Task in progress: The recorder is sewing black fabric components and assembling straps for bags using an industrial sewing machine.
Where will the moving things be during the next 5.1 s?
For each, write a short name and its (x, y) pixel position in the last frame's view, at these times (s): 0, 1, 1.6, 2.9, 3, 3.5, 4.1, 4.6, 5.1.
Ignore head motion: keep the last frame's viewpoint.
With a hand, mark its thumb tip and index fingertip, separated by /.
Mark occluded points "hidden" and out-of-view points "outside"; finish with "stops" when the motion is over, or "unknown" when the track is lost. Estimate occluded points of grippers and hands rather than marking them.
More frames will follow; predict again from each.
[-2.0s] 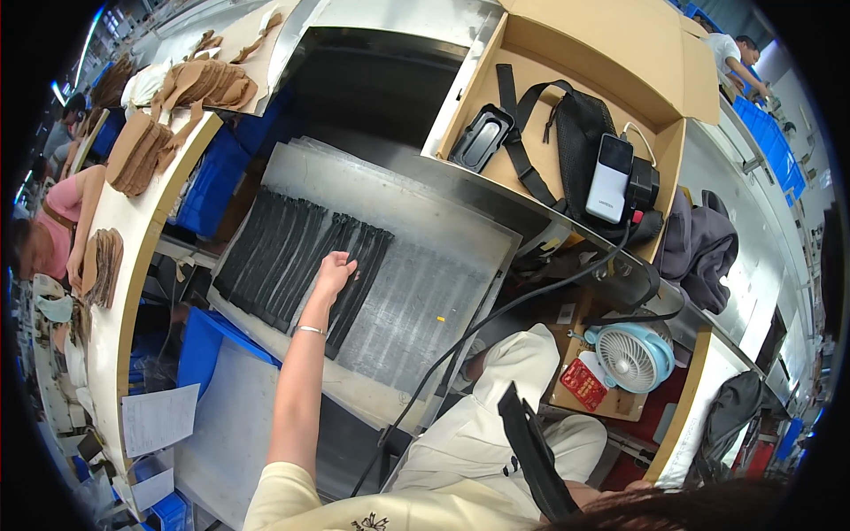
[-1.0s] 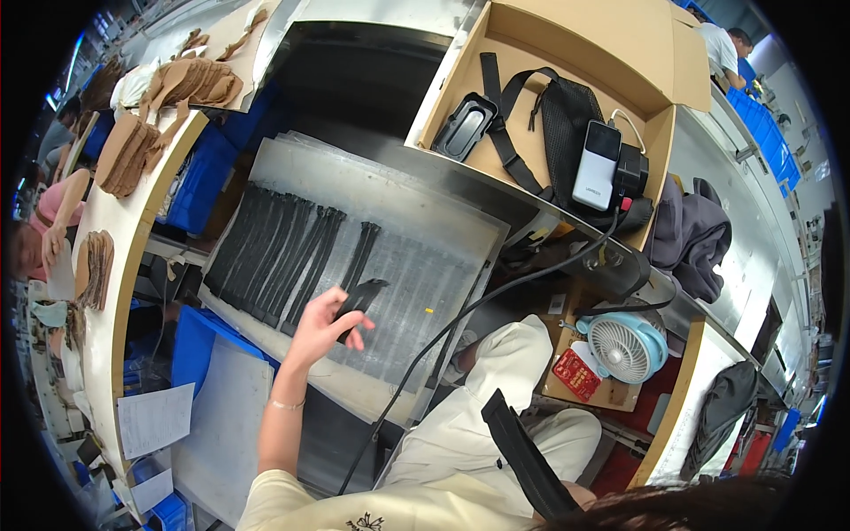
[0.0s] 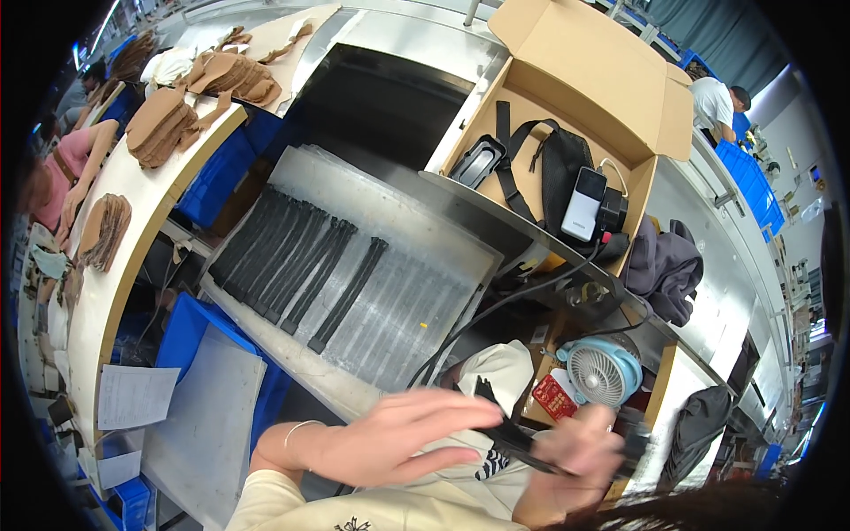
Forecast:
bundle of black zipper strips: (545, 446) (520, 391) (450, 352) (428, 328) (432, 326) (424, 329) (412, 331) (427, 318) (414, 323)
left hand: (458, 462)/(479, 437) (376, 299)/(380, 295) (381, 305)/(374, 304) (336, 244)/(326, 242) (336, 247)/(328, 244) (338, 253)/(328, 249) (401, 349)/(395, 343) (337, 283)/(341, 285) (299, 230)/(296, 229)
right hand: (603, 463)/(584, 466) (586, 376)/(565, 386) (451, 327)/(437, 331) (424, 318)/(416, 319) (428, 318)/(420, 321) (417, 317)/(403, 315) (383, 343)/(380, 320) (415, 315)/(410, 318) (405, 321)/(398, 325)

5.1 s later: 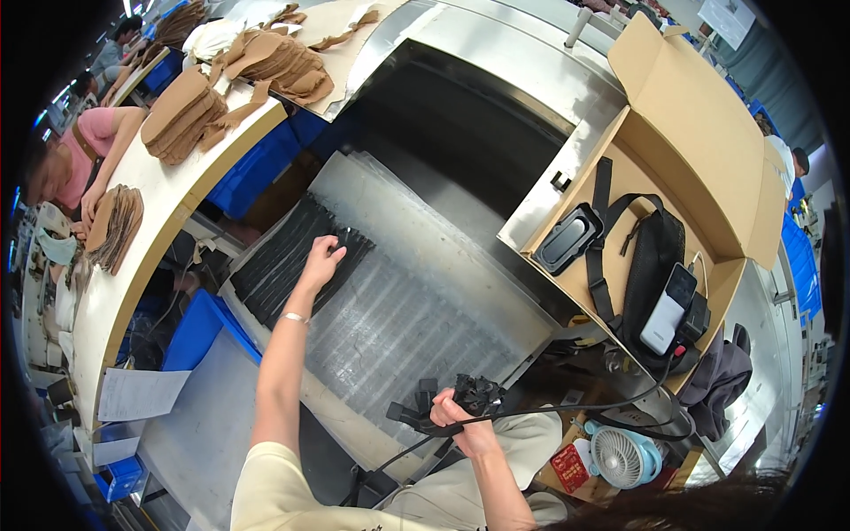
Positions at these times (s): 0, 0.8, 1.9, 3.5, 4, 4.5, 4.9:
bundle of black zipper strips: (454, 402) (446, 404) (424, 400) (451, 407) (448, 404) (441, 397) (441, 396)
left hand: (339, 251)/(335, 249) (356, 264)/(346, 255) (410, 420)/(415, 382) (398, 393)/(404, 365) (306, 220)/(303, 218) (302, 222)/(292, 217) (298, 223)/(296, 222)
right hand: (446, 398)/(436, 400) (438, 400)/(429, 402) (396, 412)/(393, 391) (464, 389)/(446, 393) (443, 402)/(437, 404) (431, 398)/(424, 399) (425, 401)/(419, 403)

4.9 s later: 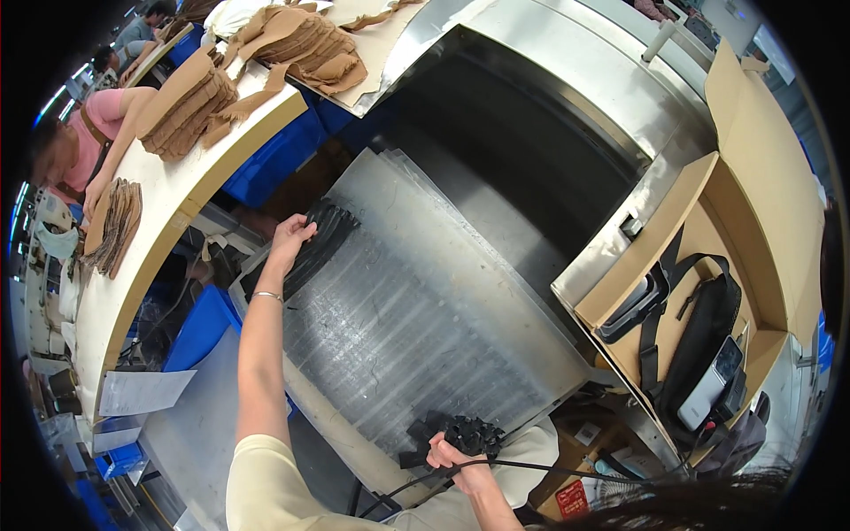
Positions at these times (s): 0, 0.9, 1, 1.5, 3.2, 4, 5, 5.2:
bundle of black zipper strips: (457, 438) (451, 445) (452, 445) (457, 449) hidden hidden outside outside
left hand: (313, 223)/(310, 222) (320, 244)/(319, 231) (324, 238)/(322, 229) (335, 245)/(333, 236) unknown

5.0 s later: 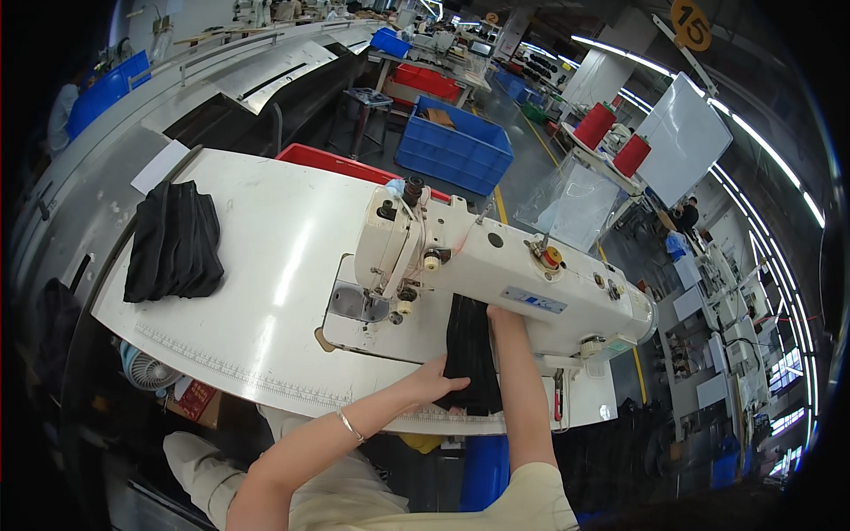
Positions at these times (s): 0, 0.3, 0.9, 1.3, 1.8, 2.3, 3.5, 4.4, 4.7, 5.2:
bundle of black zipper strips: (470, 348) (486, 335) hidden hidden hidden hidden hidden hidden hidden hidden
left hand: (473, 381)/(470, 367) (485, 348)/(472, 338) (95, 491)/(89, 469) outside outside outside unknown
right hand: (475, 281)/(470, 278) (492, 283)/(494, 277) (378, 390)/(363, 371) (205, 485)/(188, 479) outside outside outside outside outside unknown

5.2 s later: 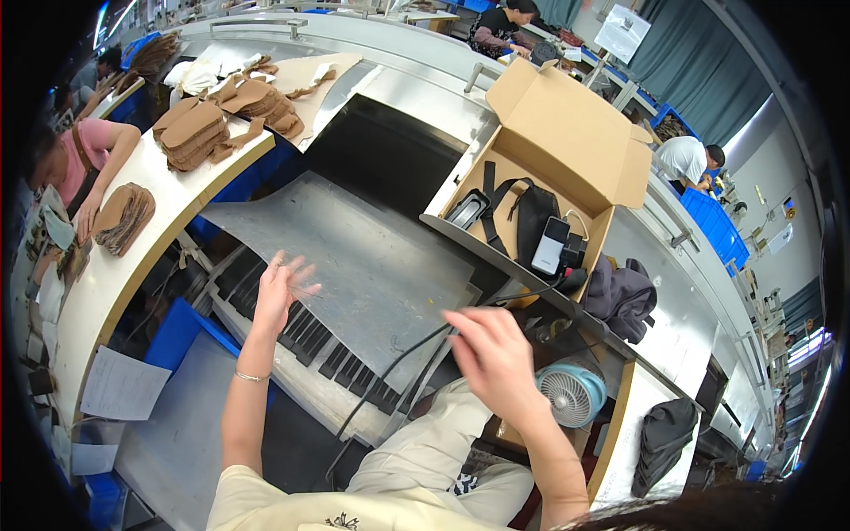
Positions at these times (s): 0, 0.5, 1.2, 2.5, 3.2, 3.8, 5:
translucent plastic sheet: (348, 272) (365, 225) (253, 326) (192, 419) stops
bundle of black zipper strips: hidden hidden hidden (429, 359) (441, 344) (455, 367) (468, 353)
left hand: (287, 268)/(284, 251) (345, 218)/(335, 193) (255, 430)/(193, 356) (390, 372)/(390, 367) (439, 350)/(436, 344) (419, 331)/(413, 328) (412, 329)/(413, 335)
right hand: (456, 341)/(457, 322) (388, 290)/(401, 249) (425, 357)/(372, 323) (448, 393)/(447, 381) (445, 348)/(440, 347) (465, 347)/(448, 344) (474, 329)/(456, 330)

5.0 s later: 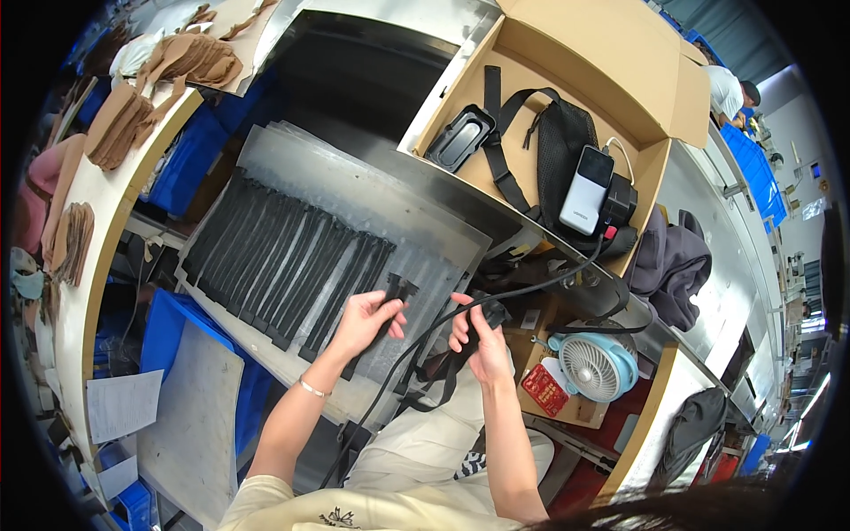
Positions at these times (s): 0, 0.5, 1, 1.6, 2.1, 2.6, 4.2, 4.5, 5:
bundle of black zipper strips: (465, 339) (442, 335) (441, 324) (397, 328) (426, 328) (417, 323) (400, 315) (399, 320) (396, 311)
left hand: (396, 302)/(399, 308) (393, 320)/(391, 293) (380, 266)/(369, 265) (358, 294)/(359, 282) (348, 292)/(358, 298) (369, 316)/(371, 308) (345, 327)/(363, 331) (365, 336)/(373, 340) (315, 233)/(300, 227)
right hand: (474, 303)/(451, 303) (464, 304)/(439, 308) (457, 295)/(441, 297) (390, 309)/(379, 315) (427, 297)/(410, 292) (439, 282)/(415, 285) (391, 296)/(369, 297) (408, 290)/(392, 302) (400, 297)/(397, 311)

